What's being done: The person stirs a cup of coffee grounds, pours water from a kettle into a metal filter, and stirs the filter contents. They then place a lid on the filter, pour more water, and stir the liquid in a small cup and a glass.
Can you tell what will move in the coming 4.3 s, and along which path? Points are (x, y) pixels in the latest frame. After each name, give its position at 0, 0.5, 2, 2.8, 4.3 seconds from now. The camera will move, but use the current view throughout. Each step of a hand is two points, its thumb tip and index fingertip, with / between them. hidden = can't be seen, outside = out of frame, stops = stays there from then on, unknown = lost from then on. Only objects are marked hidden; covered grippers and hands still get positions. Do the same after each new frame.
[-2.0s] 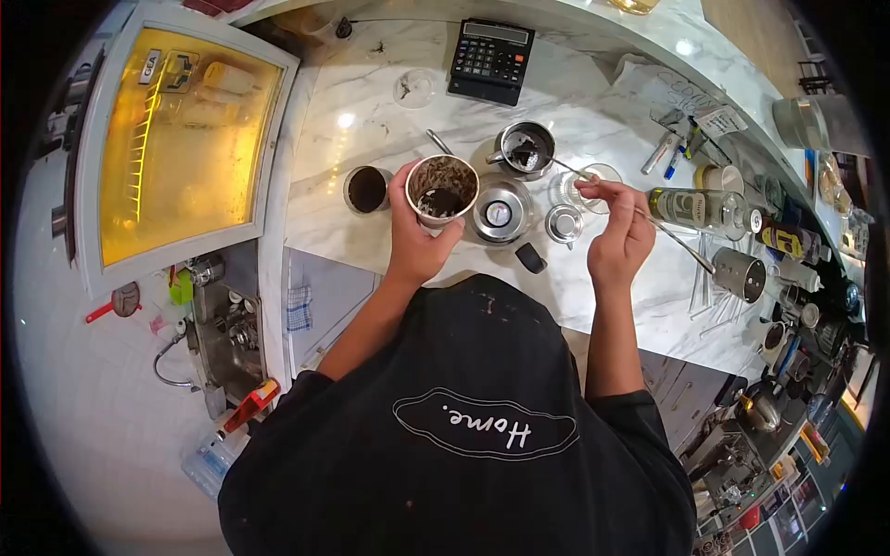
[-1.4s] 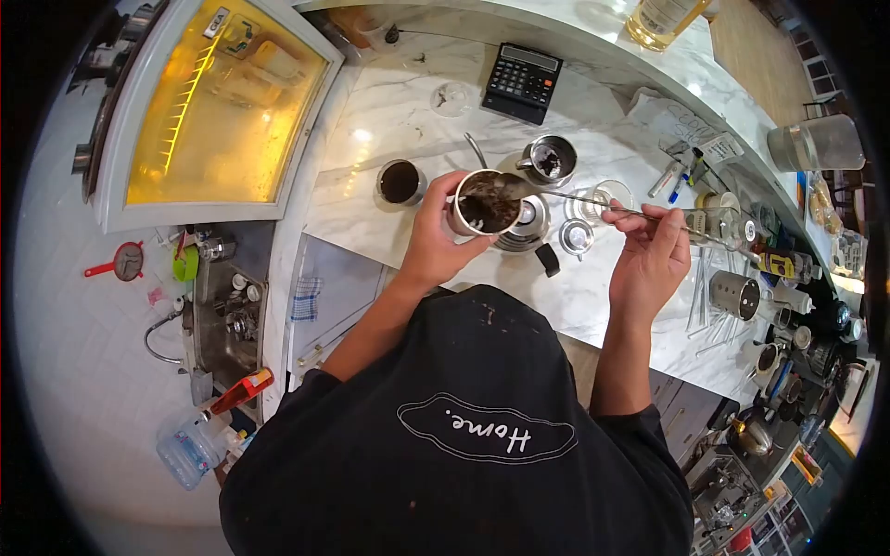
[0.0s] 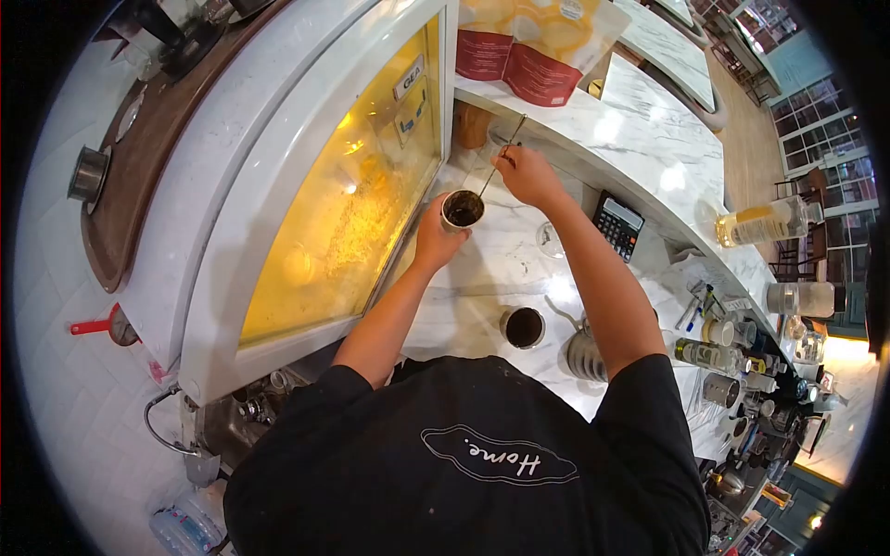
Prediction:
white paper cup of coffee grounds: (462, 211) (459, 208) (454, 190) stops
long metal bar spoon: (498, 164) (480, 153) (459, 135) (466, 173) hidden
steel gooseneck kettle: (587, 354) (587, 354) (587, 354) (587, 354) (610, 383)
left hand: (469, 231)/(452, 196) (465, 234)/(444, 199) (438, 263)/(422, 239) (457, 303)/(445, 281) (551, 399)/(548, 382)
right hand: (494, 159)/(503, 166) (482, 155)/(486, 155) (463, 152)/(470, 152) (586, 260)/(579, 252) (652, 416)/(644, 426)

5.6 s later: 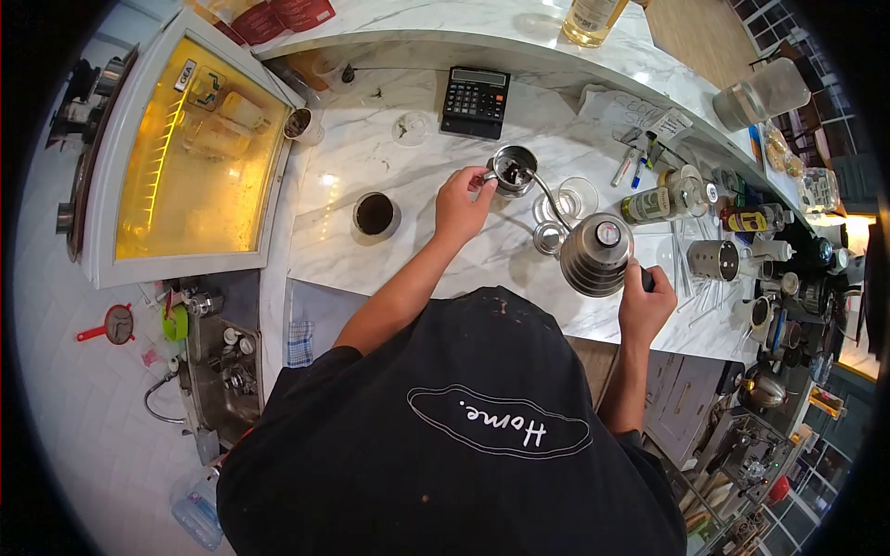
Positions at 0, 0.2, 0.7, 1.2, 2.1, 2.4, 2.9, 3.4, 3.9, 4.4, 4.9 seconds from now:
steel gooseneck kettle: (597, 254) (598, 253) (600, 257) (606, 255) (607, 261) stops
left hand: (494, 184)/(486, 173) (494, 185)/(486, 183) (493, 183)/(486, 179) (492, 181)/(485, 179) (500, 185)/(491, 192) (500, 185)/(490, 193) (499, 185)/(495, 191) (499, 184)/(493, 192) (500, 184)/(494, 192) (499, 184)/(492, 191) (502, 191)/(497, 198)
right hand: (636, 259)/(636, 283) (637, 260)/(636, 283) (641, 262)/(641, 288) (647, 260)/(647, 287) (651, 265)/(651, 293) stops

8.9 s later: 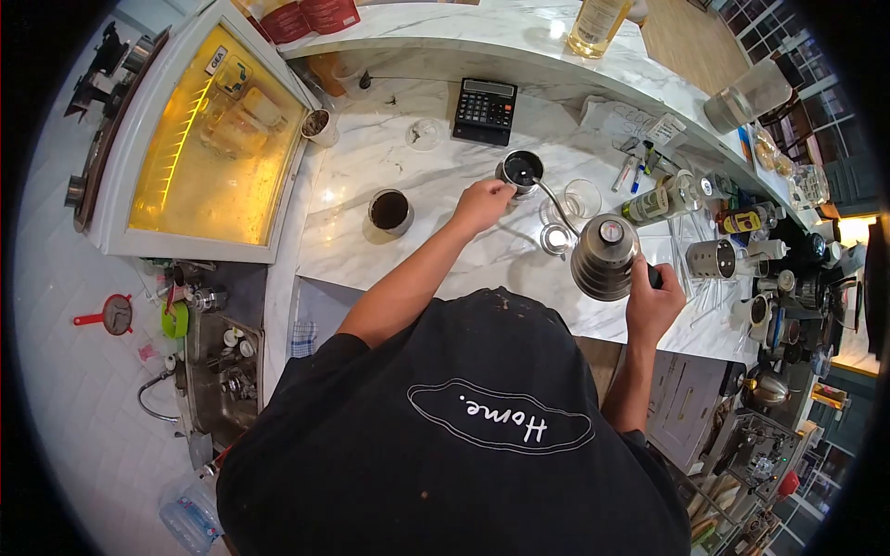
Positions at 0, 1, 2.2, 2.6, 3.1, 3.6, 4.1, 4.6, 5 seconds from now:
steel gooseneck kettle: (605, 257) (572, 262) (554, 270) (555, 264) (550, 265) (544, 278) (545, 271) (536, 277) (544, 275)
left hand: (514, 188)/(506, 203) (488, 227)/(478, 218) (410, 270)/(407, 262) (397, 269)/(396, 260) (383, 273)/(386, 257) (373, 256)/(372, 235) (371, 243)/(360, 212) stops
right hand: (643, 256)/(645, 278) (614, 269)/(612, 291) (592, 284)/(584, 307) (591, 273)/(591, 295) (587, 273)/(586, 299) (578, 287)/(580, 312) (578, 277)/(579, 302) stops

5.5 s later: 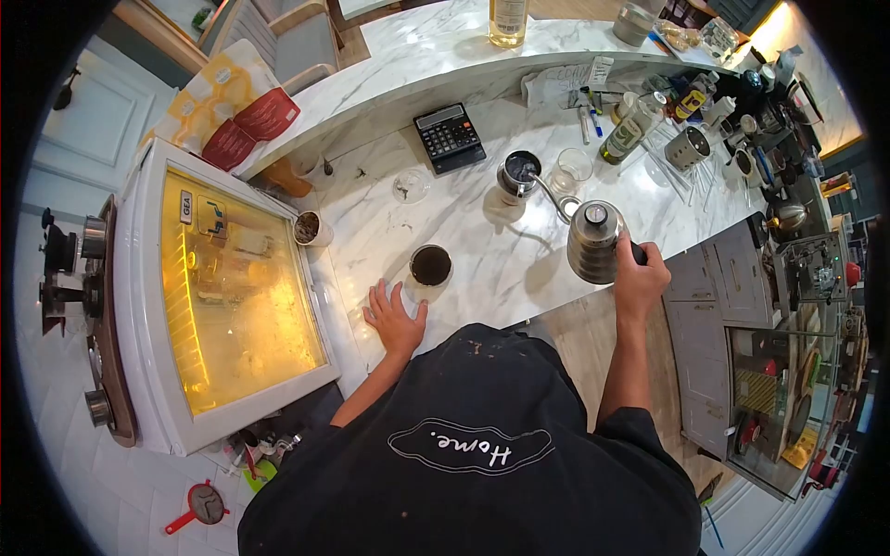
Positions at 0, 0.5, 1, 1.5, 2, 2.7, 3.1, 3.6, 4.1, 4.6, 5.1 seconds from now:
white paper cup of coffee grounds: (311, 228) (311, 228) (311, 228) (311, 228) (311, 228) (308, 231) (308, 227) (322, 257) (338, 298) (399, 301) (509, 276)
long metal bar spoon: hidden hidden hidden hidden hidden hidden (289, 210) (313, 213) (365, 242) (490, 246) (616, 207)
steel gooseneck kettle: (597, 242) (591, 236) (564, 255) (527, 260) (496, 239) (479, 222) stops
left hand: (423, 304)/(398, 284) (423, 304)/(397, 284) (422, 304)/(398, 284) (422, 304)/(398, 284) (406, 301)/(382, 282) (333, 229)/(300, 251) (328, 217)/(304, 227) (346, 251)/(317, 252) (367, 296)/(324, 281) (432, 301)/(377, 278) (515, 293)/(488, 240)
right hand: (624, 234)/(631, 250) (630, 231)/(632, 254) (603, 262)/(600, 277) (560, 261)/(565, 281) (524, 238)/(533, 259) (470, 214)/(478, 199) (378, 185)/(384, 172) (314, 213)/(320, 202) (348, 250)/(360, 257) (456, 258)/(454, 258) (582, 220)/(575, 223)

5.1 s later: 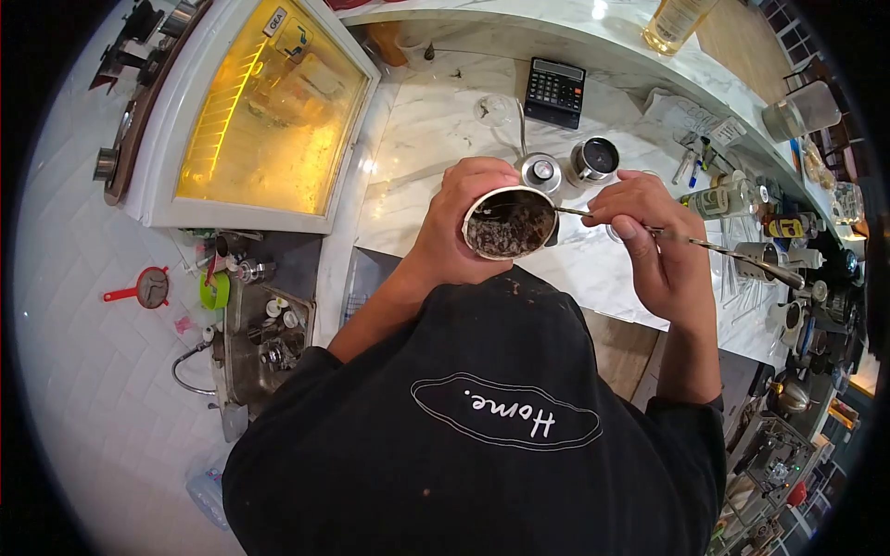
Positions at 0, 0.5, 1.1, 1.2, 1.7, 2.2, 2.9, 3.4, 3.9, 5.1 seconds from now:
white paper cup of coffee grounds: (509, 224) (582, 242) (597, 200) (589, 194) (599, 189) (599, 195) (593, 214) (591, 217) (583, 219) (574, 215)
long metal bar spoon: (649, 231) (692, 245) (690, 210) (694, 195) (665, 176) (660, 181) (651, 191) stops
left hand: (511, 249)/(513, 181) (577, 265)/(565, 202) (590, 232)/(574, 173) (587, 228)/(567, 173) (596, 226)/(578, 175) (596, 233)/(579, 179) (590, 246)/(571, 189) (588, 247)/(567, 189) (581, 245)/(561, 191) (579, 242)/(555, 191)
right hand: (608, 218)/(600, 216) (674, 226)/(647, 230) (719, 204)/(695, 206) (732, 195)/(710, 195) (664, 169)/(650, 164) (653, 172)/(643, 168) (643, 179)/(635, 176) (641, 184)/(637, 180) (637, 188)/(634, 185) (636, 180)/(629, 177)

